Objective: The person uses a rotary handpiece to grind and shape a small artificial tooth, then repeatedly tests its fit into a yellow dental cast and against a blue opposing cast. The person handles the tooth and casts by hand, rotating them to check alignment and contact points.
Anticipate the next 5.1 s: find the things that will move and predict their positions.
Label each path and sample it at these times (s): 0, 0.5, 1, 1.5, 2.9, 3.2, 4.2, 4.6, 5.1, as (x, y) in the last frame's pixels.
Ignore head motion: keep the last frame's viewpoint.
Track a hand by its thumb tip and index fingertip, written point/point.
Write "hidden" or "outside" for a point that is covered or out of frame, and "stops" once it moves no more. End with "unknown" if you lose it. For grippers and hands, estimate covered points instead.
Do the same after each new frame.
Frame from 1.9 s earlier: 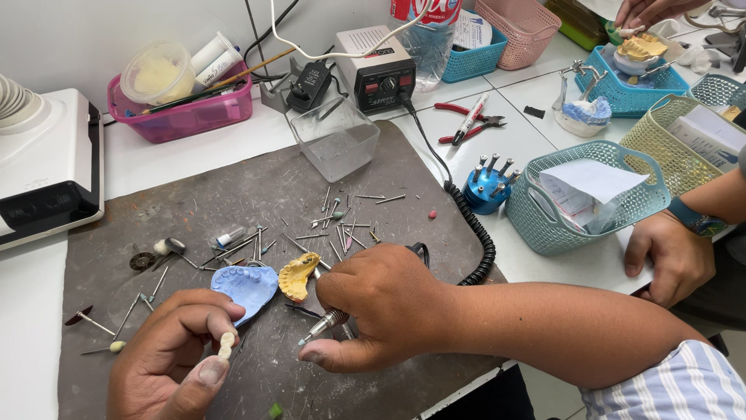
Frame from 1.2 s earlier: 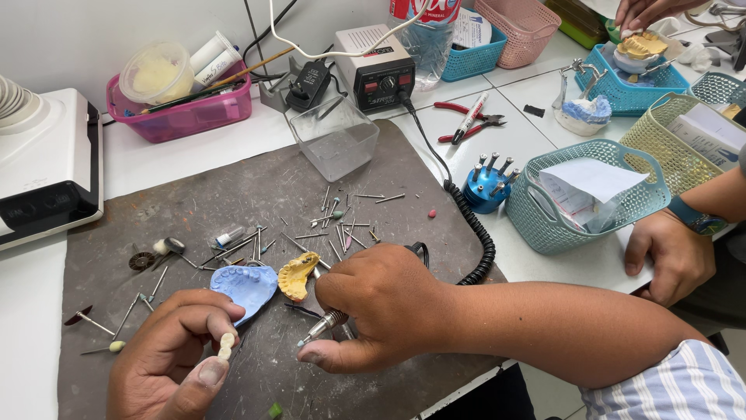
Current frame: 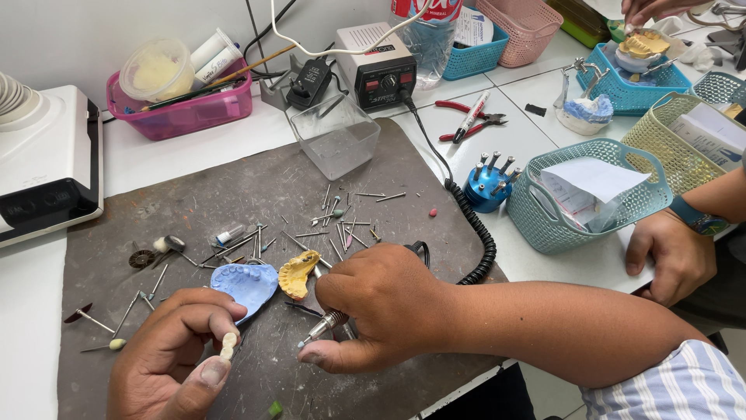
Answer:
small ivory artificial tooth piece: (228, 344) (228, 344) (231, 342) (278, 349) (289, 364) (289, 365) (290, 368) stops
rotary handpiece: (330, 320) (329, 320) (327, 321) (325, 321) (326, 339) (326, 337) (328, 333) (327, 340) (325, 344)
left hand: (218, 355)/(224, 330) (218, 355)/(223, 330) (221, 364)/(230, 339) (273, 372)/(266, 341) (292, 391)/(275, 358) (292, 390)/(276, 357) (287, 392)/(278, 359) stops
right hand: (309, 364)/(359, 318) (309, 363)/(358, 317) (310, 355)/(343, 311) (297, 368)/(333, 314) (305, 379)/(344, 323) (306, 377)/(346, 323) (304, 382)/(352, 321) stops

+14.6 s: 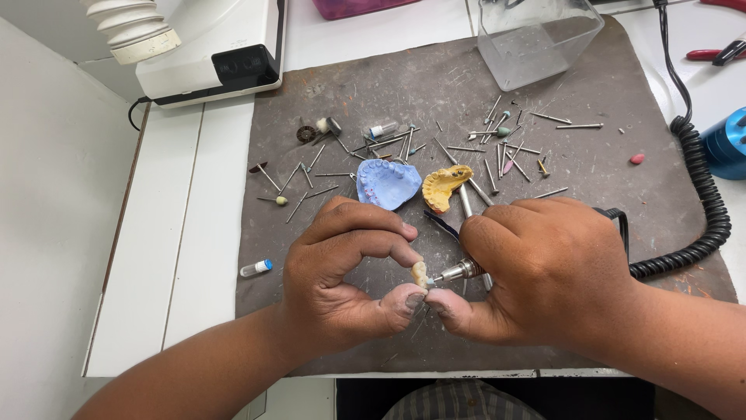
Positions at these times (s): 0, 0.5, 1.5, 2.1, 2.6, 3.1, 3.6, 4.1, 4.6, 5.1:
small ivory artificial tooth piece: (418, 274) (420, 274) (433, 278) (428, 268) (433, 281) stops
rotary handpiece: (466, 270) (466, 272) (493, 320) (480, 278) (479, 261) (476, 261) stops
left hand: (424, 305)/(404, 262) (424, 304)/(407, 262) (421, 305)/(423, 269) (413, 272)/(422, 266) (416, 279)/(429, 279) (418, 278)/(428, 277) (416, 278)/(427, 277) (415, 277)/(428, 277) (413, 278)/(429, 279) (415, 282)/(423, 280)
right hand: (429, 298)/(494, 263) (430, 298)/(496, 263) (436, 294)/(456, 268) (432, 294)/(495, 260) (428, 296)/(498, 256) stops

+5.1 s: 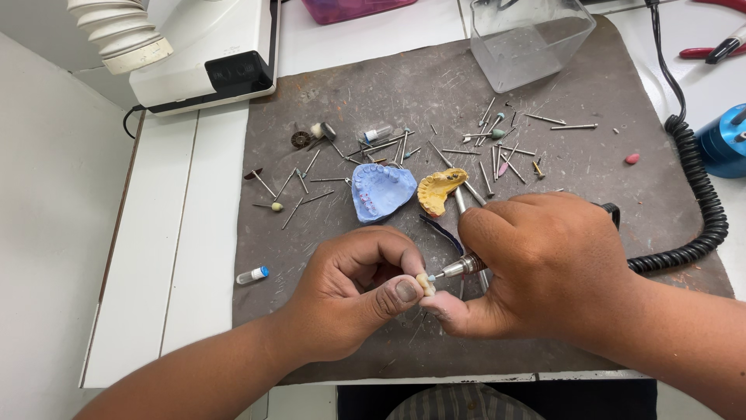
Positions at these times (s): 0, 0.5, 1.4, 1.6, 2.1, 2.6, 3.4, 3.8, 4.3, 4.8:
left hand: (408, 286)/(418, 284) (410, 283)/(419, 281) (410, 287)/(425, 292) (414, 286)/(426, 291) (413, 288)/(424, 288) (410, 290)/(417, 283) (423, 297)/(415, 277) stops

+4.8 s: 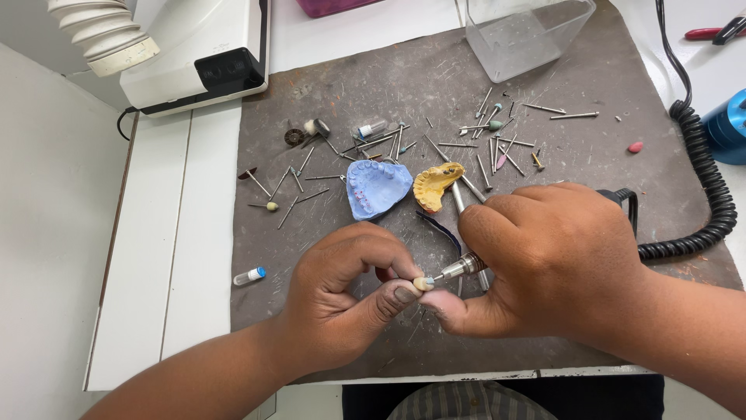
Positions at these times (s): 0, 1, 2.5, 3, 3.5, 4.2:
small ivory artificial tooth piece: (421, 283) (427, 309) (330, 213) (415, 210) (465, 126) (435, 166)
rotary handpiece: (469, 264) (470, 273) (534, 186) (520, 185) (507, 184) (507, 184)
yellow dental cast: (434, 184) (434, 184) (434, 184) (426, 181) (419, 178) (421, 159)
blue and red articulating paper strip: (445, 231) (445, 231) (445, 231) (445, 231) (445, 231) (455, 204)
left hand: (413, 293)/(411, 277) (412, 299)/(428, 313) (316, 218)/(338, 214) (410, 204)/(428, 210) (408, 219)/(406, 161) (406, 186)/(407, 158)
right hand: (423, 298)/(505, 257) (424, 315)/(497, 250) (496, 195)/(474, 154) (428, 220)/(410, 203) (481, 132)/(471, 132) (450, 182)/(450, 161)

